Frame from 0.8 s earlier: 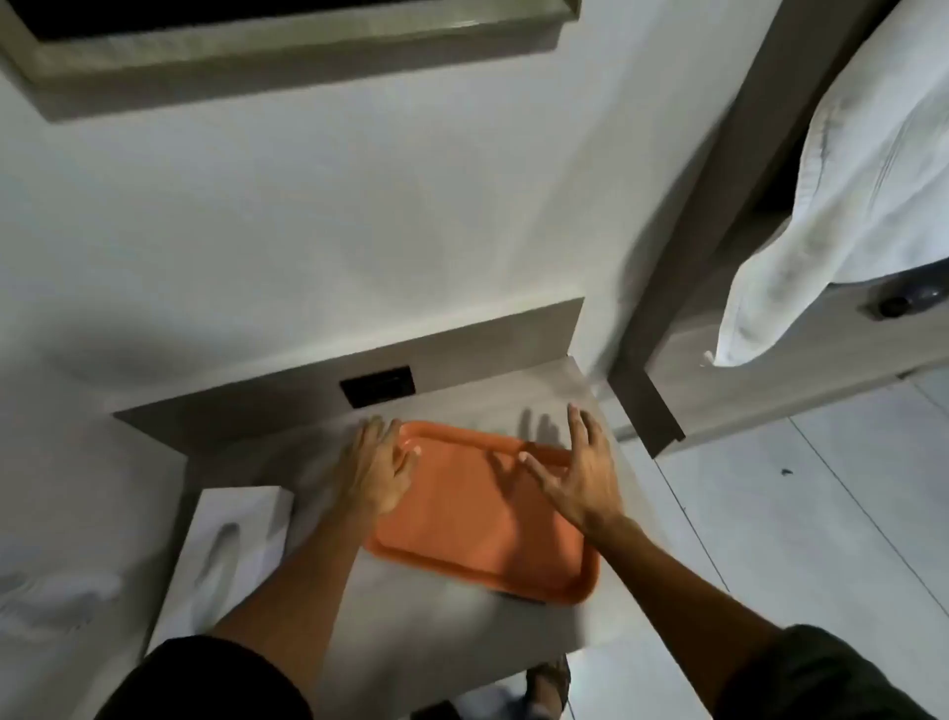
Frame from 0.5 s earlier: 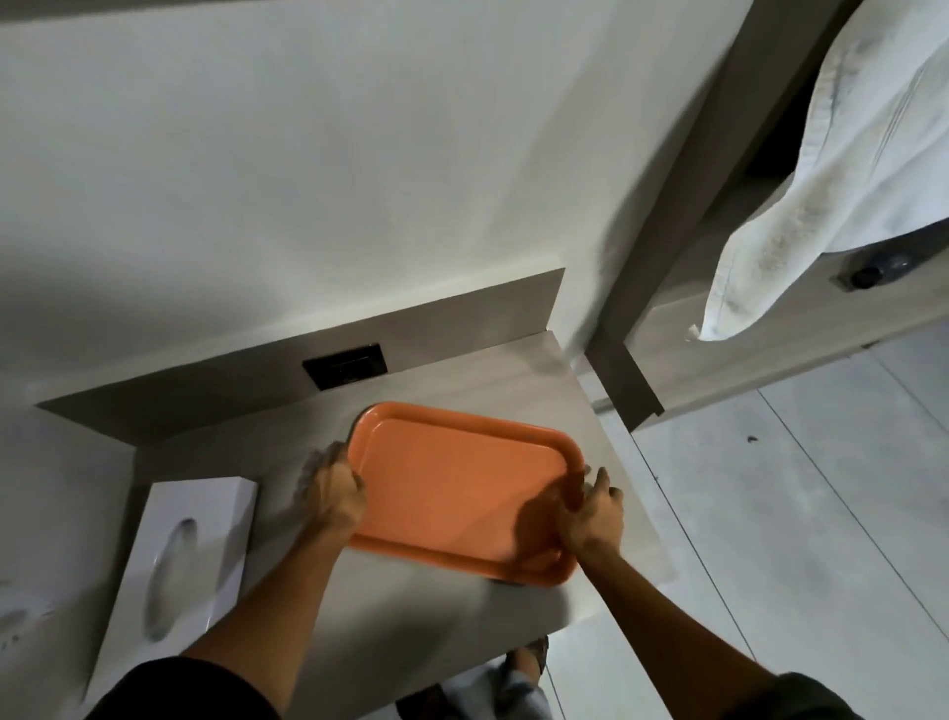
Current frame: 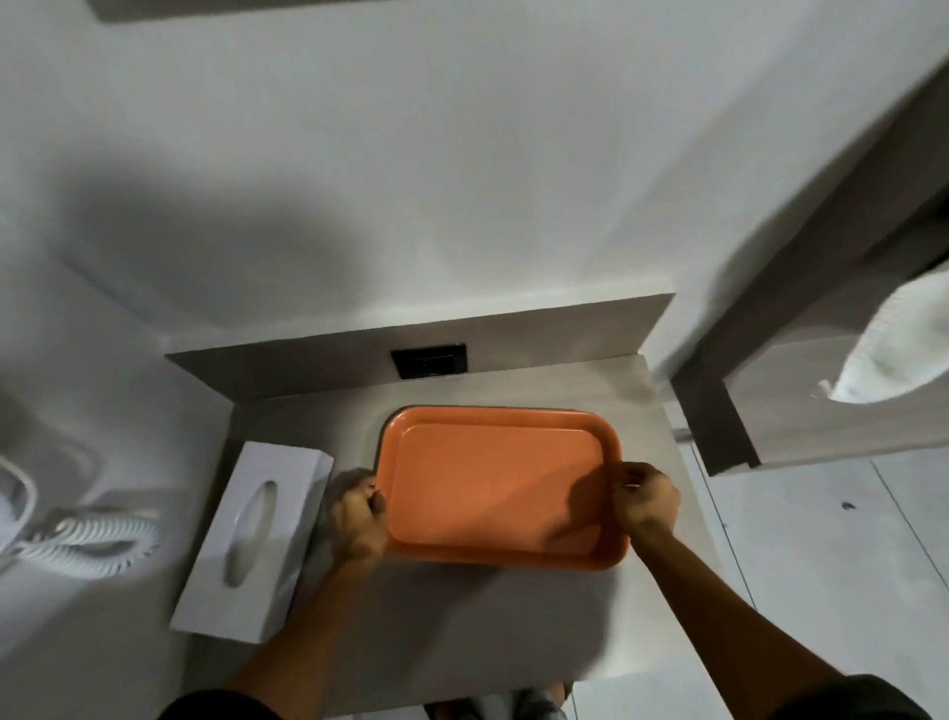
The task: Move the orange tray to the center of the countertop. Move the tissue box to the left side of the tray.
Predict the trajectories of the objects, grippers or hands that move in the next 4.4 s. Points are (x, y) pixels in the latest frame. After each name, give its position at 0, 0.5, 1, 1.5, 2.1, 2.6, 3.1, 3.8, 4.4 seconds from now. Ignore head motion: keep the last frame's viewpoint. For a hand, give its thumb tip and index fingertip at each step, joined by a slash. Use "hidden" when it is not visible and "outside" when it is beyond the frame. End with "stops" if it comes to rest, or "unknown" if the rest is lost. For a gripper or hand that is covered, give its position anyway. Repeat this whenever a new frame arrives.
orange tray: (500, 485) (479, 460) (477, 457) (476, 453) (469, 438) stops
white tissue box: (254, 537) (254, 537) (254, 537) (254, 537) (254, 537) (254, 537) (251, 510) (249, 453) (244, 458)
left hand: (378, 497)/(379, 492) (364, 493)/(366, 488) (438, 539)/(416, 489) (457, 584)/(437, 524) (426, 556)/(404, 502) (291, 566)/(229, 535) (298, 553)/(225, 515) (296, 492)/(245, 475) (284, 518)/(259, 494)
right hand: (627, 489)/(622, 474) (598, 445)/(590, 433) (528, 521)/(524, 465) (511, 580)/(507, 521) (474, 563)/(466, 504) (339, 625)/(327, 562) (332, 627)/(331, 558) (331, 623)/(330, 560) (315, 543)/(307, 494)

